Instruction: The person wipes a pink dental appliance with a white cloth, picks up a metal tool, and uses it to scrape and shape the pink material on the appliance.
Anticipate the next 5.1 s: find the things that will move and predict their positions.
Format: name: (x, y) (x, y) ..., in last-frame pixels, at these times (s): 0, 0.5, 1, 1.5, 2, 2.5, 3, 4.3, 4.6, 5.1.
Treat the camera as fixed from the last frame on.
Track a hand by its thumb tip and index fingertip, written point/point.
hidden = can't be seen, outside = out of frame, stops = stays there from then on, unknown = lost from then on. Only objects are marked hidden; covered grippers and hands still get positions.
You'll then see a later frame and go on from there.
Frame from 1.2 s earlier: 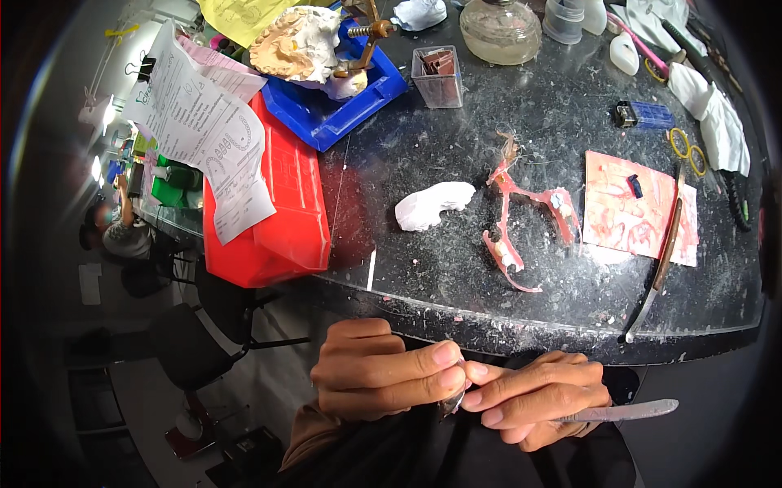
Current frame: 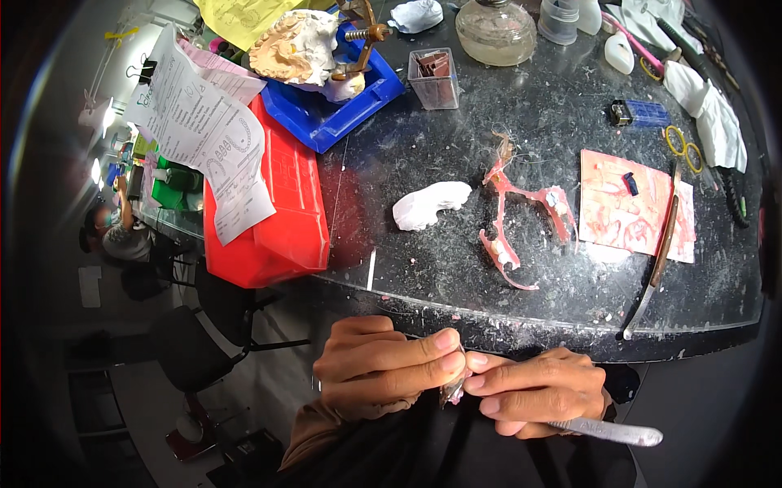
small pink and clear dental appliance: (453, 383) (454, 381) (465, 365) (483, 363) (482, 380) (486, 381) (476, 384) (456, 378) (458, 379) (466, 381)
flat metal scalpel: (567, 422) (569, 421) (591, 397) (582, 398) (598, 393) (571, 373) (574, 377) (564, 408) (567, 405) (570, 404)
left hand: (450, 355)/(456, 360) (446, 353)/(454, 356) (465, 343)/(436, 365) (467, 368)/(467, 377) (469, 394)/(449, 408) (475, 398)/(470, 403) (484, 421)/(471, 364) (449, 412)/(434, 350) (457, 411)/(431, 354) (463, 414)/(429, 358)
right hand: (491, 420)/(498, 409) (492, 421)/(498, 407) (552, 399)/(549, 384) (561, 412)/(551, 387) (579, 410)/(577, 388) (497, 407)/(521, 351) (496, 413)/(531, 362) (517, 401)/(530, 385) (529, 395)/(547, 376) (524, 396)/(546, 373)

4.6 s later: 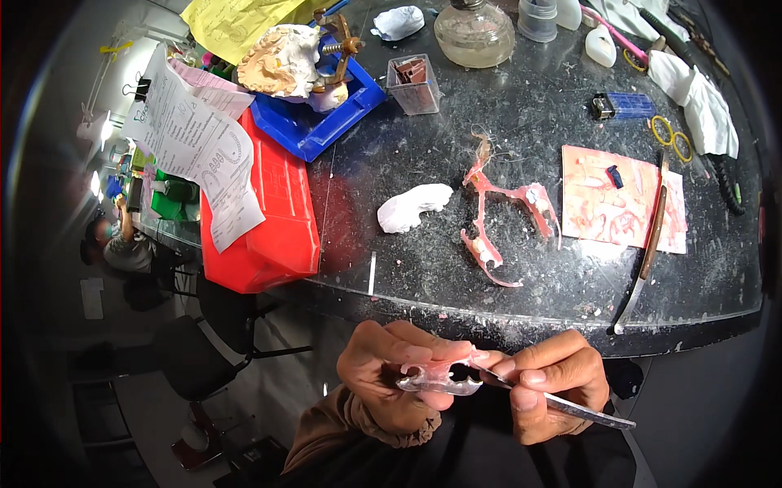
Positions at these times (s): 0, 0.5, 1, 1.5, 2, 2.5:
flat metal scalpel: (551, 400) (554, 399) (556, 392) (556, 377) (553, 396) (554, 388)

